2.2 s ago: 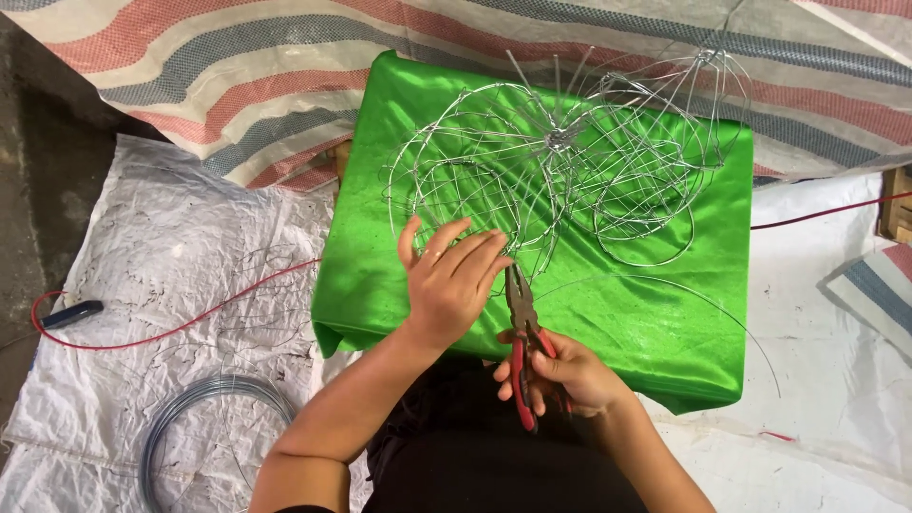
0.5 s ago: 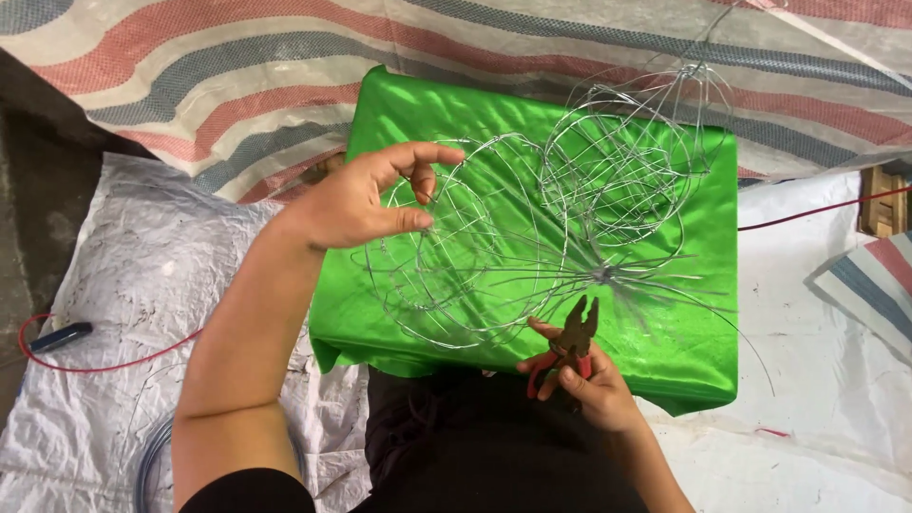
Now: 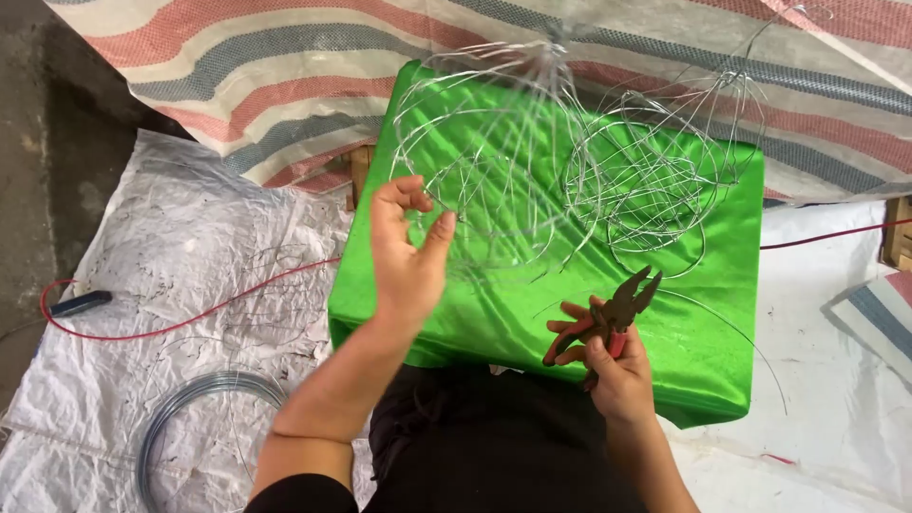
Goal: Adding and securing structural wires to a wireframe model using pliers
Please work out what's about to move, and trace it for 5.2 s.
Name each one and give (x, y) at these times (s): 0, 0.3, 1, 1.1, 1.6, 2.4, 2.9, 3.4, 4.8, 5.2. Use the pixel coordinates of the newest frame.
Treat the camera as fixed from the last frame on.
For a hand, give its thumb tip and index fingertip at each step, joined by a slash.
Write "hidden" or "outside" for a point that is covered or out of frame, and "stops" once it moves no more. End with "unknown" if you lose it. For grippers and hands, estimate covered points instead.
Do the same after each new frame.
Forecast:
red-handled pliers: (610, 319) (568, 336) (560, 320) (563, 322) (529, 322) (530, 324) (532, 330) (542, 329) (511, 316) (509, 313)
wire frame with spiky tied top: (487, 160) (472, 173) (481, 172) (480, 171) (479, 158) (478, 161) (482, 164) (470, 162) (469, 155) (468, 154)
left hand: (454, 218)/(421, 182) (497, 247)/(476, 220) (523, 273)/(479, 210) (521, 268)/(484, 206) (521, 243)/(466, 168) (522, 251)/(468, 177) (519, 257)/(474, 187) (508, 253)/(448, 173) (509, 214)/(444, 150) (512, 217)/(453, 156)
right hand: (590, 340)/(594, 299) (558, 355)/(553, 315) (556, 339)/(546, 313) (559, 343)/(548, 318) (535, 344)/(515, 321) (537, 341)/(517, 326) (542, 339)/(517, 337) (557, 350)/(526, 330) (523, 341)/(493, 317) (518, 335)/(490, 314)

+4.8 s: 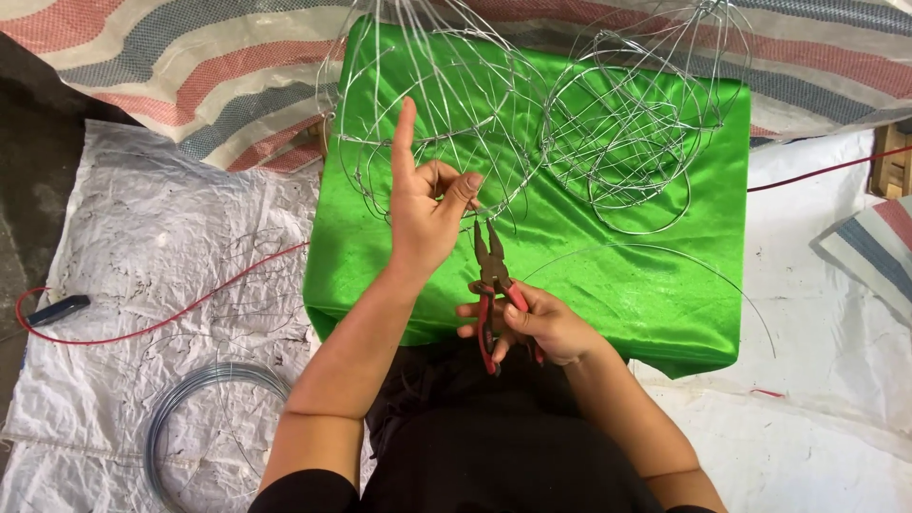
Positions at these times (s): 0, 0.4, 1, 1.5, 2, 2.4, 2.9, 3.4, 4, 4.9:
red-handled pliers: (494, 282) (492, 279) (498, 281) (501, 288) (507, 296) (505, 304) (517, 302) (538, 303) (514, 311) (507, 270)
wire frame with spiky tied top: (430, 111) (429, 111) (431, 111) (432, 115) (438, 118) (442, 114) (454, 139) (461, 134) (461, 141) (472, 139)
left hand: (480, 174)/(402, 108) (484, 178)/(413, 114) (485, 180)/(419, 122) (482, 189)/(426, 135) (496, 195)/(435, 134) (489, 187)/(425, 125) (467, 217)/(448, 173) (464, 234)/(428, 191) (453, 208)/(417, 174) (493, 218)/(462, 197)
right hand: (508, 306)/(476, 284) (502, 301)/(473, 282) (510, 305)/(483, 284) (511, 301)/(491, 299) (527, 300)/(494, 306) (521, 320)/(489, 308) (526, 319)/(500, 302) (542, 324)/(519, 301) (522, 332)/(494, 309) (517, 291)/(483, 269)

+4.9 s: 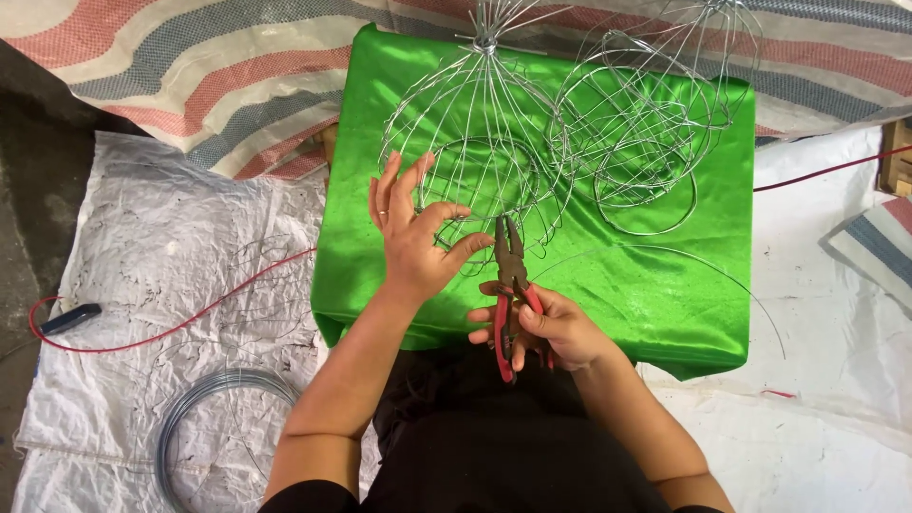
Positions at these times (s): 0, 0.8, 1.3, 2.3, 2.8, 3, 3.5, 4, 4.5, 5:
red-handled pliers: (513, 285) (509, 285) (513, 287) (495, 305) (495, 300) (492, 297) (501, 320) (514, 324) (525, 316) (519, 300)
wire frame with spiky tied top: (477, 157) (477, 156) (477, 151) (480, 125) (479, 115) (478, 115) (477, 131) (460, 125) (420, 103) (481, 170)
left hand: (498, 235)/(467, 213) (503, 251)/(463, 208) (495, 252)/(460, 213) (509, 219)/(455, 176) (514, 212)/(453, 175) (515, 213)/(455, 176) (437, 191)/(442, 166) (422, 132)/(436, 117) (443, 163)/(430, 138) (502, 246)/(505, 222)
right hand: (523, 306)/(489, 284) (521, 311)/(487, 289) (525, 301)/(490, 292) (500, 327)/(477, 302) (500, 325)/(474, 306) (497, 319)/(470, 302) (508, 331)/(491, 332) (519, 338)/(501, 331) (531, 346)/(494, 318) (531, 333)/(494, 300)

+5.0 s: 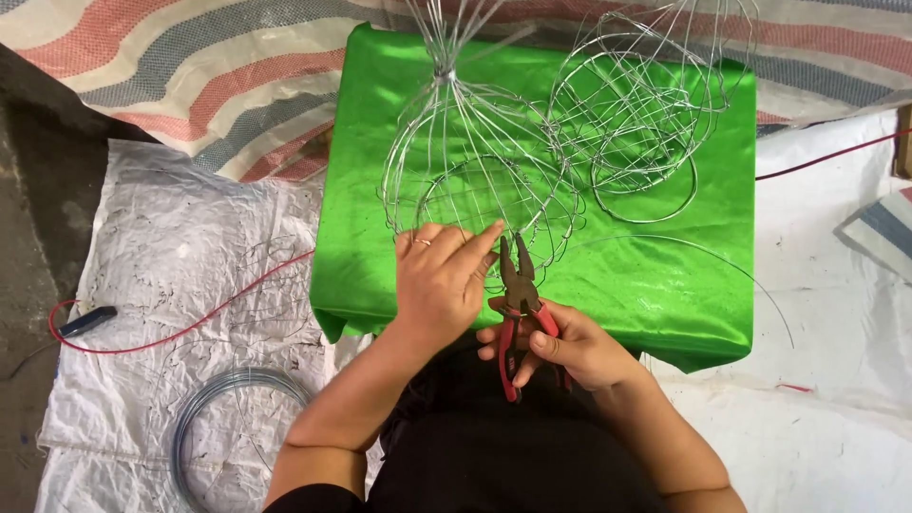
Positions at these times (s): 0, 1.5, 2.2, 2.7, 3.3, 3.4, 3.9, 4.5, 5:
red-handled pliers: (522, 304) (538, 332) (541, 318) (550, 317) (552, 326) (553, 323) (560, 320) (571, 313) (577, 333)
wire frame with spiky tied top: (477, 174) (484, 186) (480, 188) (484, 191) stops
left hand: (501, 251)/(504, 226) (511, 272)/(523, 236) (491, 266)/(517, 241) (486, 275)/(522, 245) (490, 275)/(532, 238) (492, 275)/(532, 240) (488, 277)/(530, 242) (482, 281)/(528, 248) (526, 266)/(523, 232)
right hand: (534, 338)/(497, 304) (552, 365)/(513, 333) (562, 345)/(523, 321) (581, 343)/(538, 335) (579, 360)/(533, 336) (578, 357)/(532, 332) (580, 334)/(548, 335) (599, 308)/(557, 330) (605, 343)/(573, 348)

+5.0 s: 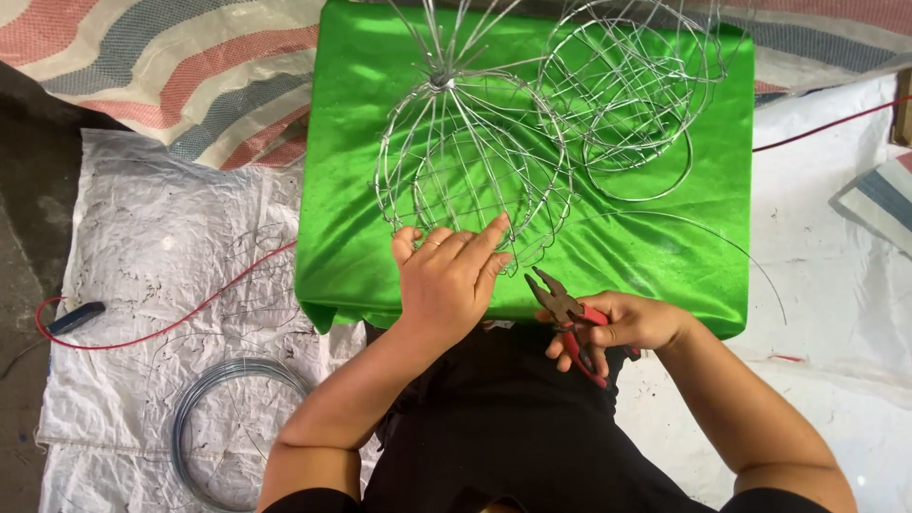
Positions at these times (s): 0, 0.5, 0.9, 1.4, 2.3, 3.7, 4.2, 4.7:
red-handled pliers: (567, 316) (586, 314) (565, 324) (536, 302) (545, 325) (522, 303) (534, 311) (525, 308)
wire frame with spiky tied top: (473, 168) (460, 184) (469, 165) (464, 129) (468, 131) (464, 125) (478, 132) (483, 129)
left hand: (512, 251)/(509, 215) (454, 309)/(410, 297) (470, 277)/(460, 266) (490, 254)/(474, 247) (478, 244)/(497, 233) (486, 244)/(508, 236) (489, 254)/(511, 244) (492, 252)/(515, 241)
right hand: (595, 326)/(563, 332) (600, 337)/(564, 317) (578, 346)/(543, 317) (549, 332)/(514, 301) (556, 353)/(522, 320) (529, 325)/(505, 317) (556, 328)/(514, 325) (532, 335)/(506, 320)

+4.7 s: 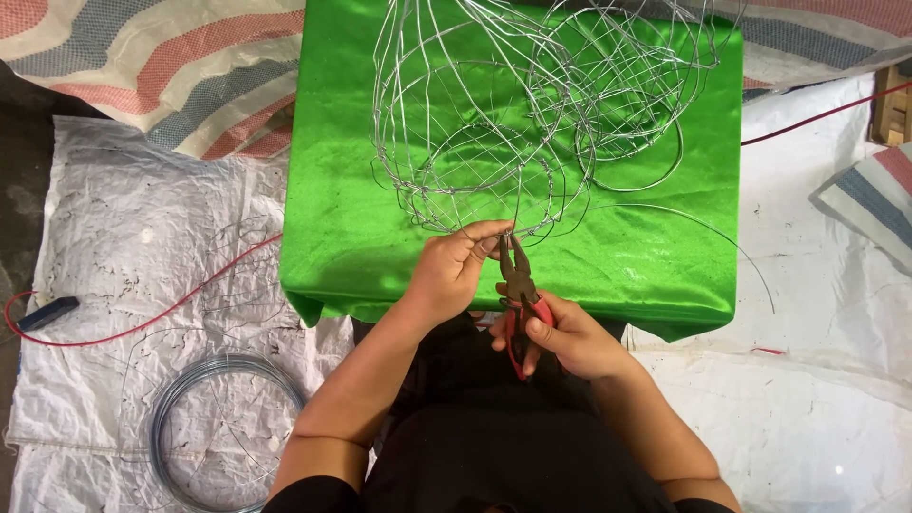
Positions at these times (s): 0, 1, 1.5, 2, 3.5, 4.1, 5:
red-handled pliers: (520, 294) (566, 297) (533, 278) (521, 262) (565, 266) (579, 262) (582, 266)
wire frame with spiky tied top: (480, 111) (434, 68) (431, 114) (452, 123) (443, 126) (450, 126) (455, 130)
left hand: (488, 238)/(511, 227) (430, 99)/(445, 69) (441, 89)/(435, 43) (493, 116)/(458, 51) (518, 231)/(517, 218) (522, 234)/(525, 225) (525, 242)/(533, 237)
right hand: (528, 320)/(500, 306) (568, 328)/(546, 286) (525, 317)/(513, 273) (511, 300)/(511, 246) (550, 295)/(551, 256) (565, 293)/(576, 253) (565, 299)/(566, 288)

